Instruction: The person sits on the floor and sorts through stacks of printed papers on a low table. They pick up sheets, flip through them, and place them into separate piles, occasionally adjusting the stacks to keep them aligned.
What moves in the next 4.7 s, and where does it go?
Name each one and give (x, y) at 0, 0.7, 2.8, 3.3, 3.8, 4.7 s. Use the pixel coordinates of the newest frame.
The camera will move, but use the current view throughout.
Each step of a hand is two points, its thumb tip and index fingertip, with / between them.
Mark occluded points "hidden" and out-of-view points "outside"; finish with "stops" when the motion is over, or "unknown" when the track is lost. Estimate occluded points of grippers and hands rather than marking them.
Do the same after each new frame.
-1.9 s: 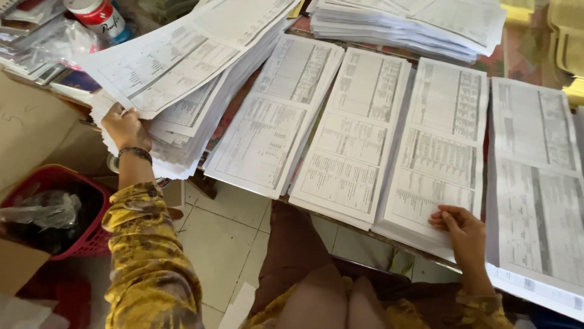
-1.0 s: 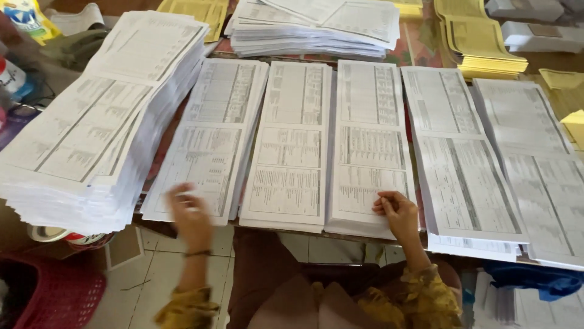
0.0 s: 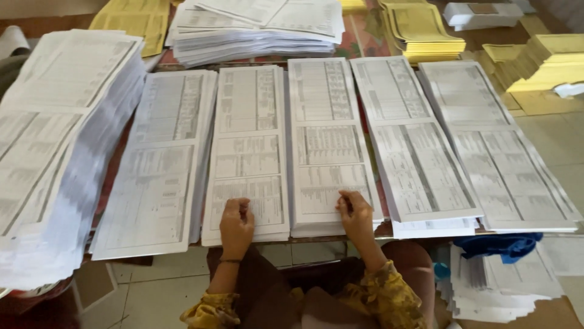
set of long printed forms: (488, 135) (488, 135) (488, 135) (488, 135) (495, 137) (418, 132)
right hand: (342, 199)/(339, 193) (340, 199)/(339, 193) (489, 239)/(486, 213) (508, 244)/(519, 209) (561, 199)/(558, 201) (483, 171)/(471, 149)

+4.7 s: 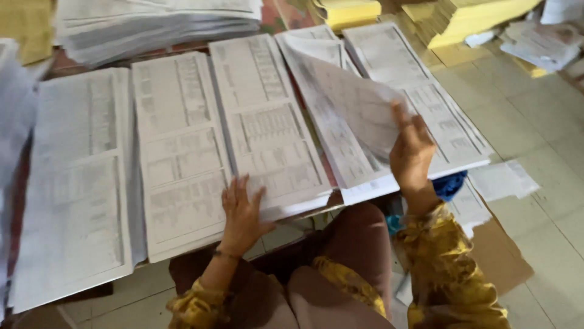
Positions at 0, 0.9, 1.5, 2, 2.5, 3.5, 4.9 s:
set of long printed forms: (347, 101) (257, 98) (182, 145) (217, 144) (243, 101) (166, 177) (254, 171)
left hand: (280, 223)/(265, 185) (191, 263)/(176, 234) (183, 265)/(170, 241) (144, 272)/(92, 240) (37, 270)/(56, 276) (150, 296)/(159, 273) (72, 254)/(73, 236)
right hand: (402, 128)/(388, 109) (283, 131)/(259, 121) (202, 217)/(189, 209) (238, 164)/(248, 143) (273, 106)/(276, 78) (172, 277)/(133, 264) (388, 142)/(394, 142)

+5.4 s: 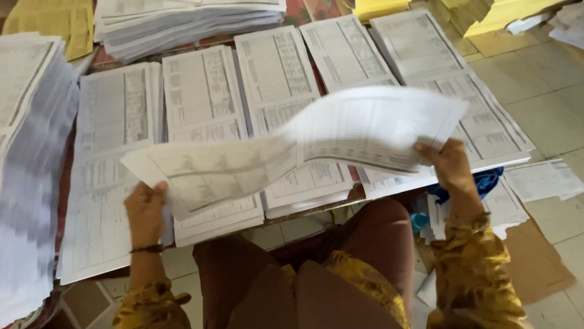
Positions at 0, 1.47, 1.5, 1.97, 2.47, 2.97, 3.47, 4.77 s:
set of long printed forms: (299, 148) (286, 146) (286, 149) (293, 150) (291, 176) (292, 176) (191, 116) outside
left hand: (157, 187)/(155, 180) (146, 192)/(129, 210) (151, 193)/(139, 199) (152, 192)/(159, 179) (177, 193)/(172, 193) (176, 206)/(182, 193) (64, 267)/(55, 249) (94, 269)/(75, 261)
right hand: (406, 143)/(420, 147) (431, 137)/(433, 130) (426, 140)/(428, 131) (425, 138)/(424, 132) (407, 152)/(411, 137) (410, 156)/(408, 142) (405, 133)/(386, 124) (374, 160)/(370, 157)

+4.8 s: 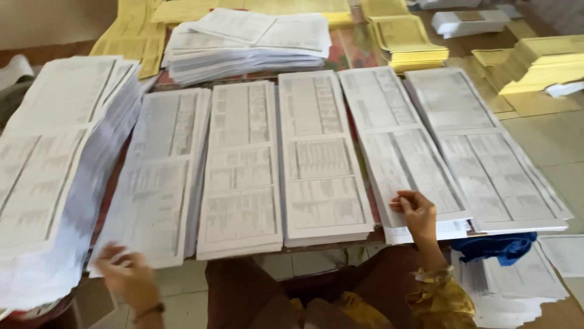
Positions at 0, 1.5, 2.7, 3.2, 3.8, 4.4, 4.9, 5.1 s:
set of long printed forms: (479, 142) (412, 138) (341, 136) (324, 148) (327, 145) (299, 125) (233, 163) (268, 147)
left hand: (129, 258)/(116, 247) (389, 222)/(396, 199) (231, 242)/(212, 217) (234, 254)/(227, 238) (235, 256)/(226, 238) (227, 255)/(227, 255) (199, 249)/(166, 221) (162, 274)/(160, 258)
right hand: (401, 199)/(397, 195) (449, 215)/(443, 198) (379, 146)/(386, 153) (335, 233)/(333, 224) (335, 224)/(335, 221) (335, 175)/(308, 166) (274, 200)/(274, 196) (306, 153)/(309, 144)

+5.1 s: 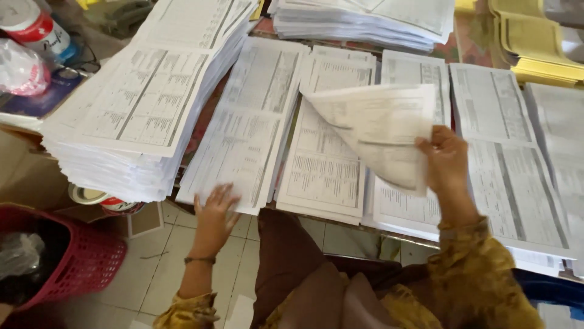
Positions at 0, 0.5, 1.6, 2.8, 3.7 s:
set of long printed forms: (374, 123) (377, 46) (297, 149) (429, 170) (395, 200)
left hand: (239, 213)/(241, 198) (296, 186)/(310, 178) (261, 228)/(261, 231) (271, 157)/(272, 141) (296, 165)/(292, 164)
right hand: (417, 140)/(422, 132) (435, 72)/(410, 51) (353, 211)/(344, 197) outside (522, 225)/(527, 213)

